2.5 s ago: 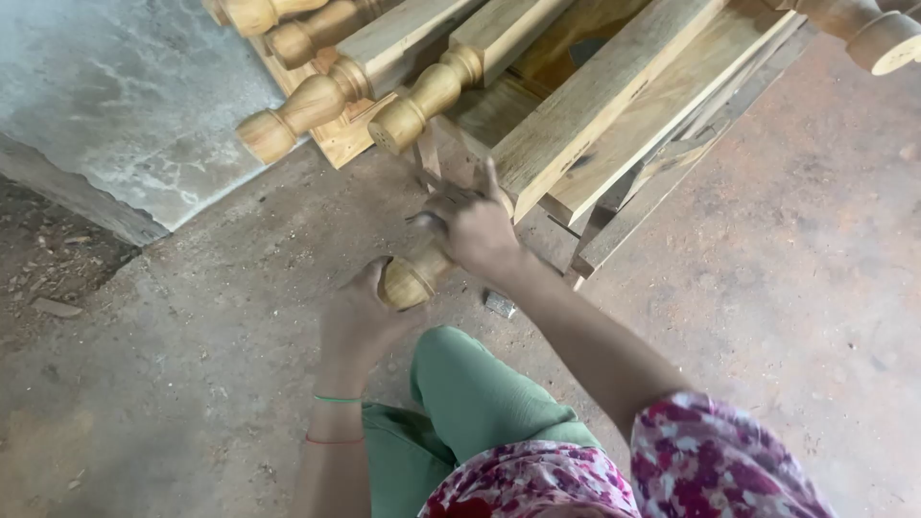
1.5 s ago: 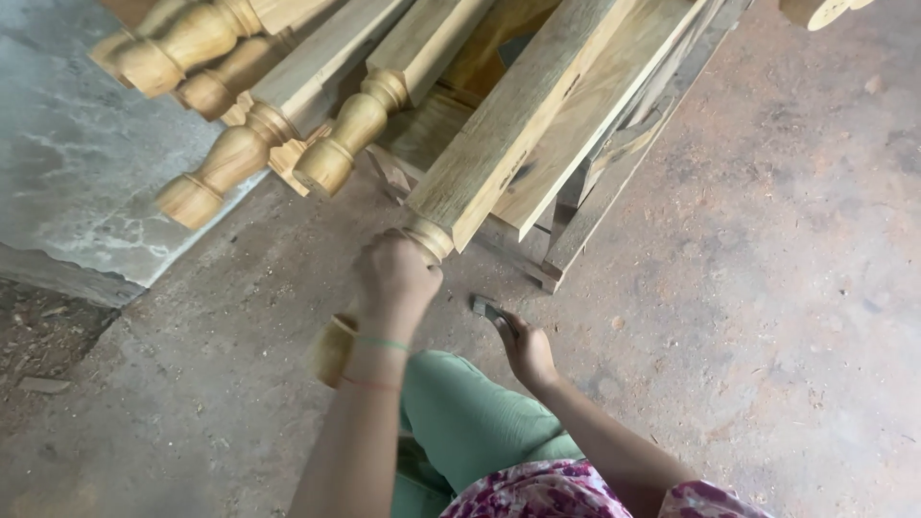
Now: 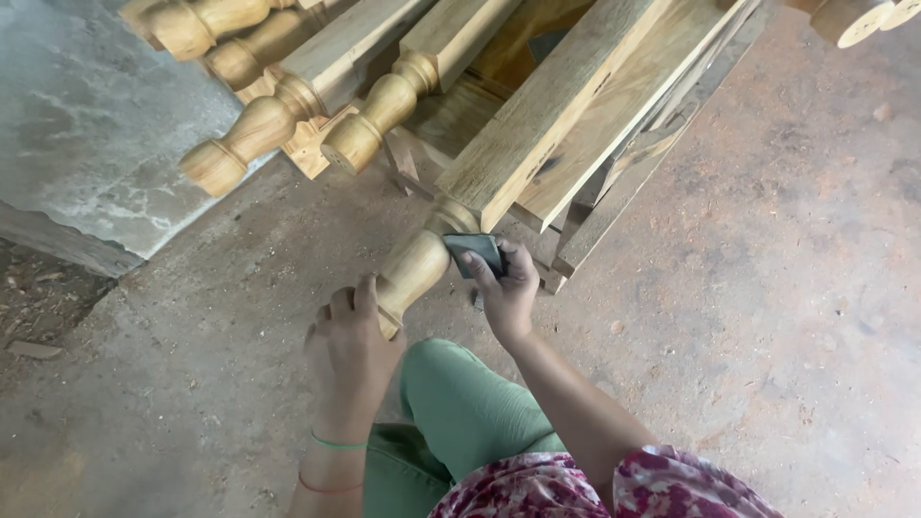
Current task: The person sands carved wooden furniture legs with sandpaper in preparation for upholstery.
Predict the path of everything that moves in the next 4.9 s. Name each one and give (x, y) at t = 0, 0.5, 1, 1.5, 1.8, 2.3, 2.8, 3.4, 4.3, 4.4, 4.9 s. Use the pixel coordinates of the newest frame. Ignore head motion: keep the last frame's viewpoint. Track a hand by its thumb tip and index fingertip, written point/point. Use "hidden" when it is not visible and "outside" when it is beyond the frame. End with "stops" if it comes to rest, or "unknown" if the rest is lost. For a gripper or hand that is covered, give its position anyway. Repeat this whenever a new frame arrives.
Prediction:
carved wooden leg with mortise slots: (511, 148) (501, 162) (478, 167) (476, 175) (475, 167) (475, 164) (480, 165) (471, 159) (502, 159) stops
folded gray sandpaper: (473, 253) (514, 255) (474, 230) (431, 221) (419, 215) (401, 207) hidden hidden (521, 297) (539, 305) (526, 323)
left hand: (393, 319)/(365, 273) (425, 338)/(394, 289) (434, 357)/(401, 289) (425, 359)/(394, 288) (421, 358)/(393, 286) (429, 360)/(402, 285) (415, 357)/(393, 285) (411, 351)/(388, 280) (441, 299)/(424, 249) (453, 276)/(432, 237) (459, 296)/(432, 225)
right hand: (470, 258)/(485, 249) (503, 252)/(508, 248) (457, 230)/(482, 218) (455, 214)/(454, 215) (426, 203)/(425, 217) (427, 210)/(431, 215) (438, 216)/(447, 219) (420, 207)/(417, 200) (507, 288)/(522, 288) (537, 291)/(547, 289) (521, 320)/(529, 312)

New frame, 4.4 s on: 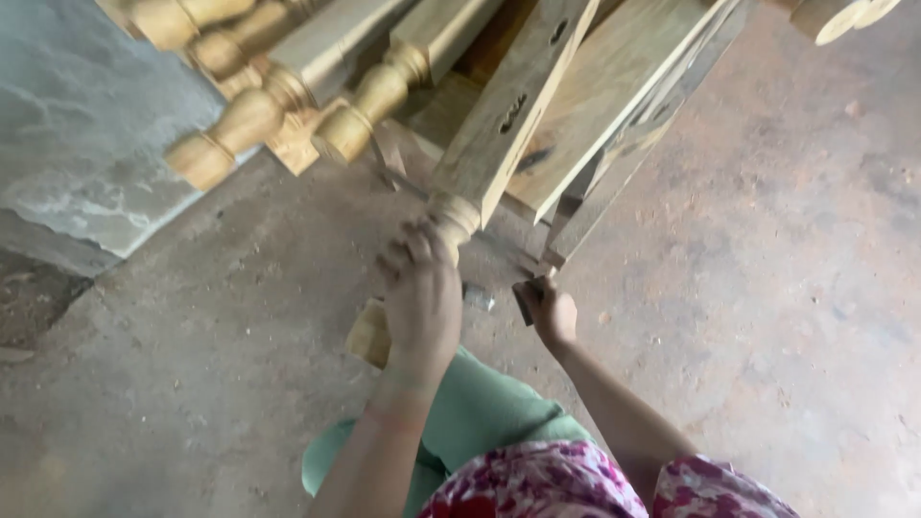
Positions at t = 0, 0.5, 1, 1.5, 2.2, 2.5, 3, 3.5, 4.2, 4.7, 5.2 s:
carved wooden leg with mortise slots: (486, 148) (490, 154) (492, 148) (478, 162) (482, 168) (476, 169) (469, 170) (472, 171) (469, 166) (479, 166) (474, 175)
folded gray sandpaper: (527, 301) (514, 319) (509, 253) (498, 264) (494, 274) (473, 246) (467, 251) (463, 250) (510, 288) (503, 310) (504, 303)
left hand: (443, 269)/(421, 229) (449, 290)/(421, 219) (430, 301)/(412, 226) (398, 329)/(380, 241) (404, 327)/(381, 248) (399, 319)/(380, 253) (400, 319)/(378, 246) (402, 318)/(380, 244) (426, 259)/(405, 218) (472, 245)/(405, 215) (387, 345)/(339, 299)
right hand: (524, 287)/(534, 284) (509, 316)/(517, 307) (497, 246)/(504, 242) (480, 262)/(489, 258) (477, 270)/(492, 268) (459, 241)/(473, 232) (454, 244)/(461, 240) (452, 239)/(457, 238) (495, 286)/(502, 287) (488, 313)/(496, 308) (495, 295)/(500, 290)

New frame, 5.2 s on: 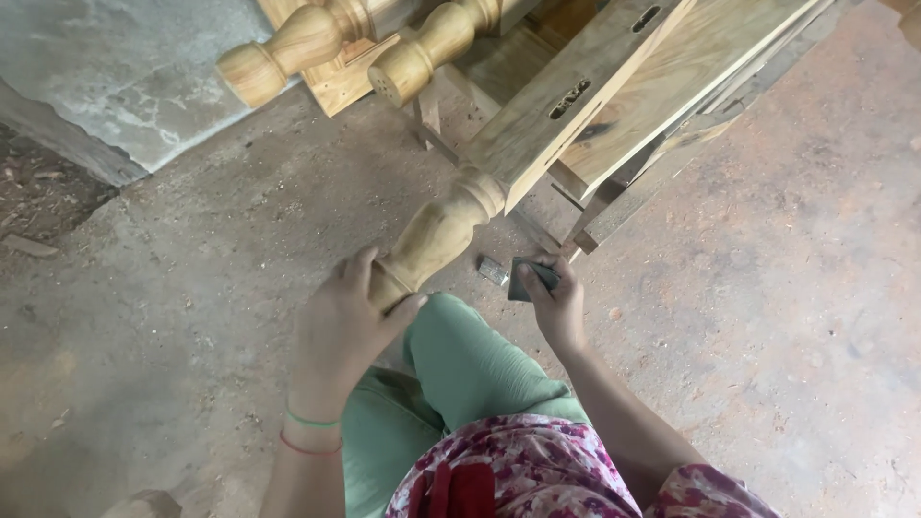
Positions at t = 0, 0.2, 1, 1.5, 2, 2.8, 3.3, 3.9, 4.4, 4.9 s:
folded gray sandpaper: (531, 279) (517, 272) (382, 279) (383, 281) (395, 279) (421, 352) (391, 344) (342, 329) (338, 284) (335, 247)
left hand: (412, 301)/(370, 247) (387, 297)/(364, 263) (330, 300)/(360, 282) (324, 296)/(351, 278) (331, 295)/(355, 275) (307, 321)/(346, 283) (326, 377)/(332, 385) (364, 324)/(346, 291) (345, 293)/(315, 263) (348, 262)/(330, 227)
right hand: (523, 270)/(529, 265) (498, 267)/(505, 259) (350, 331)/(339, 318) (354, 337)/(352, 332) (365, 333)/(353, 319) (432, 363)/(420, 360) (427, 354)/(413, 320) (430, 309)/(385, 233) (409, 282)/(364, 210) (394, 263)/(384, 201)

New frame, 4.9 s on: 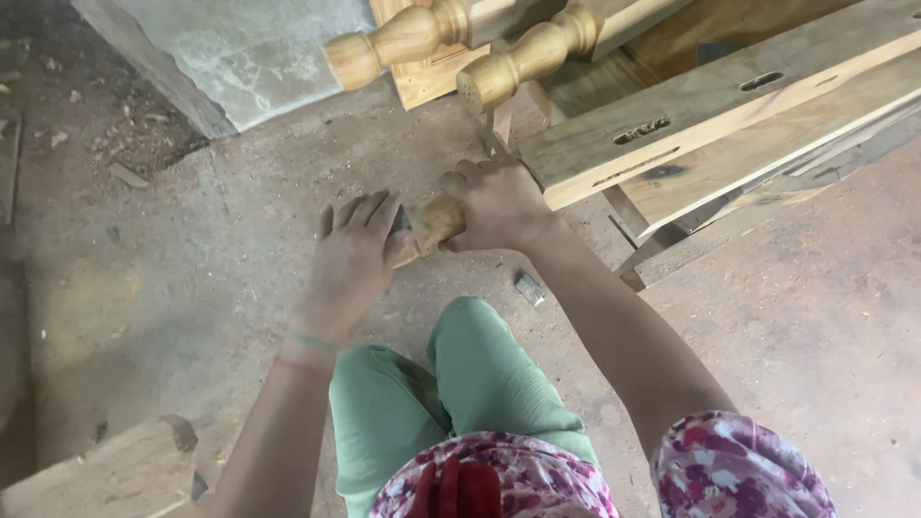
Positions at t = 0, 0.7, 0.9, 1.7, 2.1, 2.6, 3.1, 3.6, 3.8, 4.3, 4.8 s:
folded gray sandpaper: (397, 222) (390, 213) (391, 210) (402, 221) (408, 227) (411, 227) (385, 229) (380, 233) hidden hidden hidden
left hand: (405, 238)/(397, 202) (384, 186)/(372, 186) (390, 202)/(394, 195) (415, 249)/(393, 206) (438, 284)/(411, 229) (441, 276)/(406, 233) (428, 279)/(397, 209) (404, 238)/(378, 209) (433, 271)/(386, 218) (430, 252)/(396, 207) (443, 260)/(414, 209)

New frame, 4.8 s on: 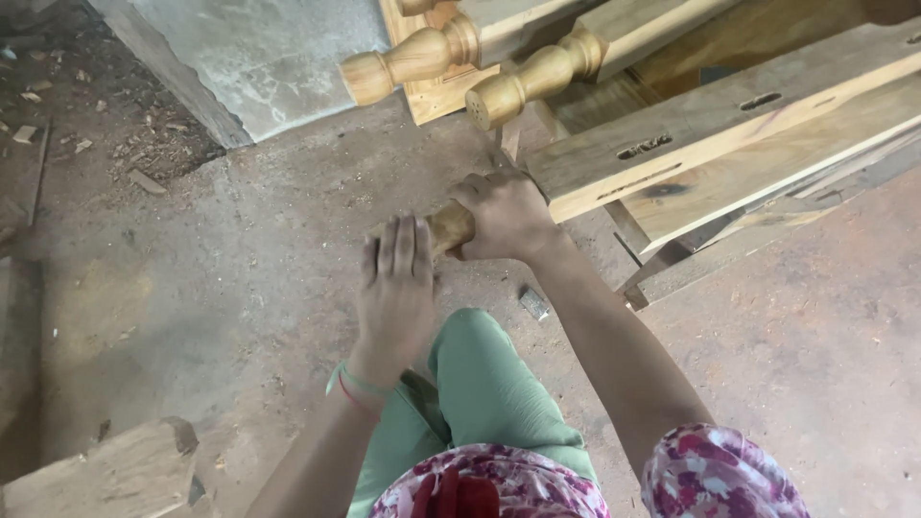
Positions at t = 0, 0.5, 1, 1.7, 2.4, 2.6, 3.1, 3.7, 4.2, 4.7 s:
carved wooden leg with mortise slots: (619, 165) (617, 168) (618, 167) (614, 167) (600, 147) (594, 145) (590, 139) (590, 140) (594, 145) (592, 149)
folded gray sandpaper: hidden hidden (355, 265) (366, 340) hidden hidden hidden hidden (357, 218) (359, 225)
left hand: (444, 270)/(417, 219) (416, 268)/(393, 219) (424, 284)/(394, 236) (379, 351)/(357, 315) (401, 264)/(375, 225) (427, 298)/(396, 256) (406, 270)/(376, 227) (411, 277)/(384, 237) (411, 222)/(389, 185) (407, 233)/(386, 203)
right hand: (452, 249)/(457, 194) (455, 251)/(454, 193) (456, 249)/(457, 192) (470, 250)/(456, 192) (465, 272)/(454, 204) (454, 261)/(443, 191) (462, 229)/(438, 176) (463, 223)/(440, 177) (462, 225)/(442, 179) (460, 233)/(438, 188)

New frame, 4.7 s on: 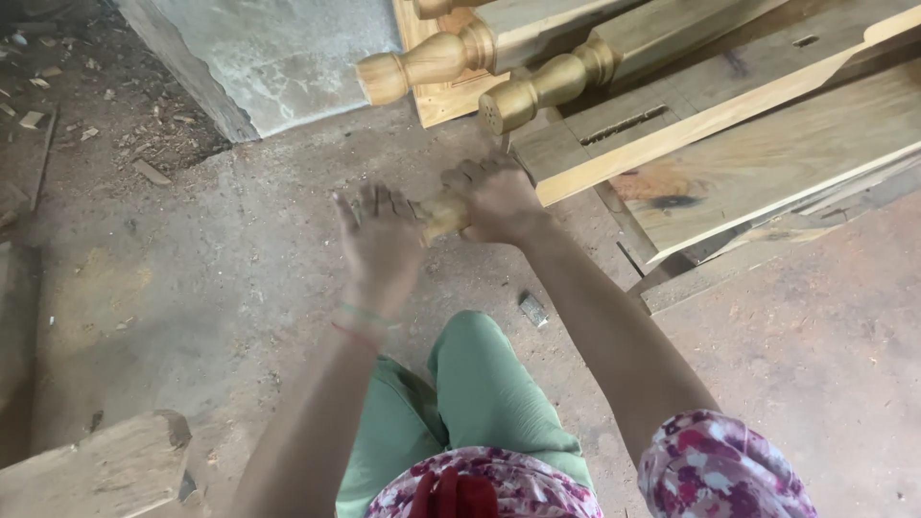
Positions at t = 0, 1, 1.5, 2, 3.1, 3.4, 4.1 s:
left hand: (414, 225)/(393, 195) (434, 251)/(406, 204) (415, 236)/(404, 196) (423, 331)/(411, 299) (404, 230)/(403, 208) (423, 229)/(397, 190) (414, 270)/(400, 231)
right hand: (466, 228)/(446, 182) (468, 221)/(451, 174) (470, 215)/(452, 172) (463, 204)/(451, 164) (472, 230)/(452, 182) (474, 223)/(452, 169) (461, 274)/(491, 237)

